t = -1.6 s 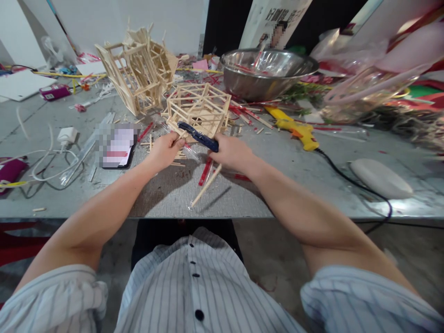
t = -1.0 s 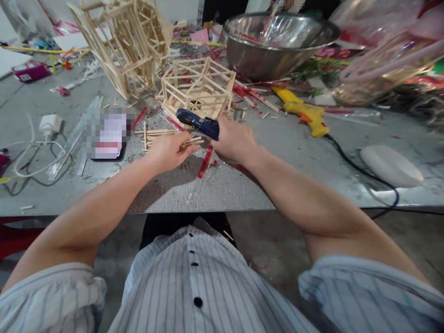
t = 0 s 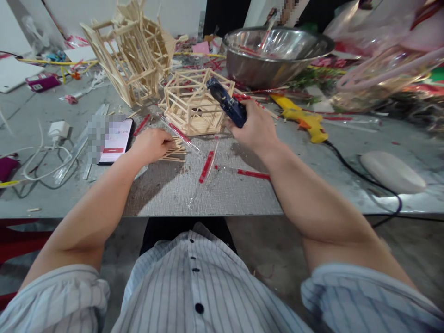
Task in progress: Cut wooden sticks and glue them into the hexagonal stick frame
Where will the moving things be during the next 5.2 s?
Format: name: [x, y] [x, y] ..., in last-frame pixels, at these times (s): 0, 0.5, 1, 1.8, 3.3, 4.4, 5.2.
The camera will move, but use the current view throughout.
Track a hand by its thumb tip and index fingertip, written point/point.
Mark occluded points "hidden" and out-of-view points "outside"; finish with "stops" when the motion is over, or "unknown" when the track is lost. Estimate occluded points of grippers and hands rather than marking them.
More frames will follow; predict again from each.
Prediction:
blue cutter: [228, 102] [258, 102] [245, 112] [244, 126] stops
wooden stick: [173, 140] [168, 125] [181, 130] [179, 140] [193, 81] [191, 89] [195, 86]
left hand: [172, 144]/[170, 147] [171, 126]/[169, 138] [176, 134]/[180, 133] [178, 143]/[185, 142] [185, 96]/[176, 109] [189, 95]/[180, 112] [137, 82]/[130, 77]
right hand: [226, 122]/[234, 106] [248, 118]/[271, 109] [234, 125]/[259, 116] [237, 122]/[251, 112] [201, 83]/[194, 86] [201, 96]/[192, 95] [200, 92]/[197, 96]

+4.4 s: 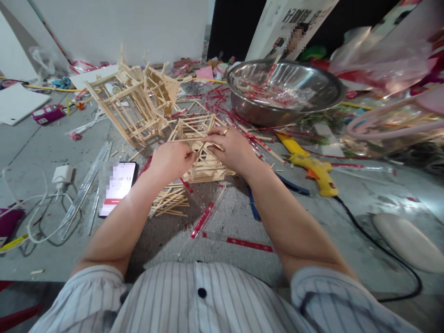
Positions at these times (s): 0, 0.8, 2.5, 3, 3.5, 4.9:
left hand: [195, 153]/[186, 165] [143, 131]/[136, 123] [126, 128]/[126, 134] [123, 131]/[125, 135] [120, 134]/[122, 136] unknown

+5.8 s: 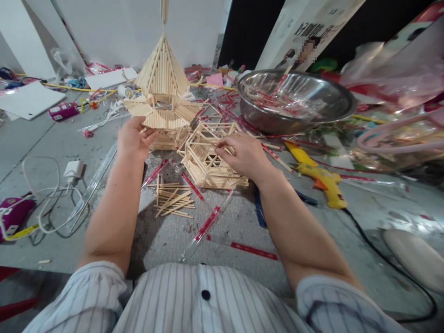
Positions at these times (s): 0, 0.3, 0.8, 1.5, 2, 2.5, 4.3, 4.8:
wooden stick pagoda model: [163, 106] [162, 106] [161, 105] [157, 94] [140, 90] [140, 94] hidden [155, 112]
left hand: [143, 119]/[146, 115] [143, 119]/[142, 111] [139, 113]/[139, 111] [106, 89]/[124, 82] [150, 125]/[138, 111] [151, 131]/[148, 127] unknown

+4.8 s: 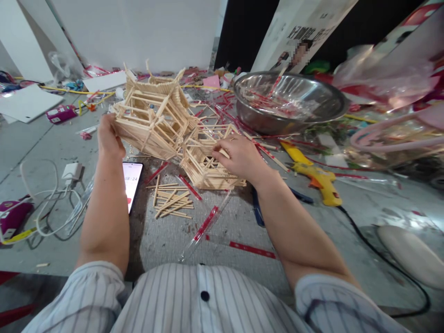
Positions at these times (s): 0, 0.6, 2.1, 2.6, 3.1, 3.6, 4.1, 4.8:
wooden stick: hidden hidden [229, 112] [245, 103] [225, 135] hidden hidden hidden
right hand: [213, 153]/[213, 154] [214, 152]/[213, 153] [228, 135]/[228, 134] [232, 132]/[234, 134] [217, 150]/[215, 150] [217, 153]/[215, 153] [214, 155]/[214, 155] unknown

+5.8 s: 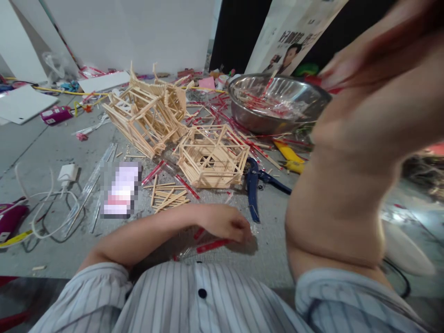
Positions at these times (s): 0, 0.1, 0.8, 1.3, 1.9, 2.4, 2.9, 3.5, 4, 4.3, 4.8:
wooden stick: hidden [355, 15] [222, 168] [218, 165] [216, 168] [217, 167] [219, 167] [218, 170] [211, 174] [204, 205] [203, 206]
left hand: [244, 243]/[248, 252] [238, 237]/[235, 240] [205, 164]/[203, 159] [202, 166]/[204, 170] [203, 169]/[205, 171] [204, 171]/[206, 167] [201, 174]/[206, 164] [202, 173]/[205, 172] [201, 174]/[197, 181] [193, 196]/[187, 203] [184, 197]/[181, 203]

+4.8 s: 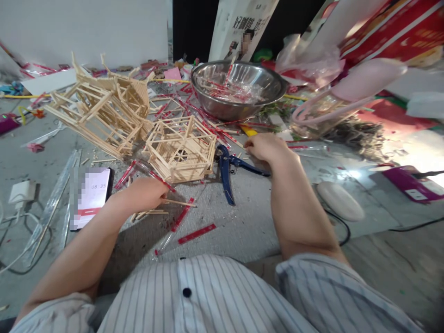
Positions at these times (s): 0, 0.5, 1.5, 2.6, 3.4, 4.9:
hexagonal stick frame: [180, 149] [180, 149] [177, 148] [164, 148] stops
left hand: [160, 197]/[159, 203] [159, 198]/[159, 204] [165, 170]/[164, 163] [158, 172]/[156, 165] [158, 169]/[160, 170] [159, 170]/[161, 165]
right hand: [248, 149]/[244, 149] [240, 156]/[236, 156] [244, 154]/[240, 158] [169, 164]/[167, 164] [169, 167]/[163, 162] [176, 164]/[171, 160]

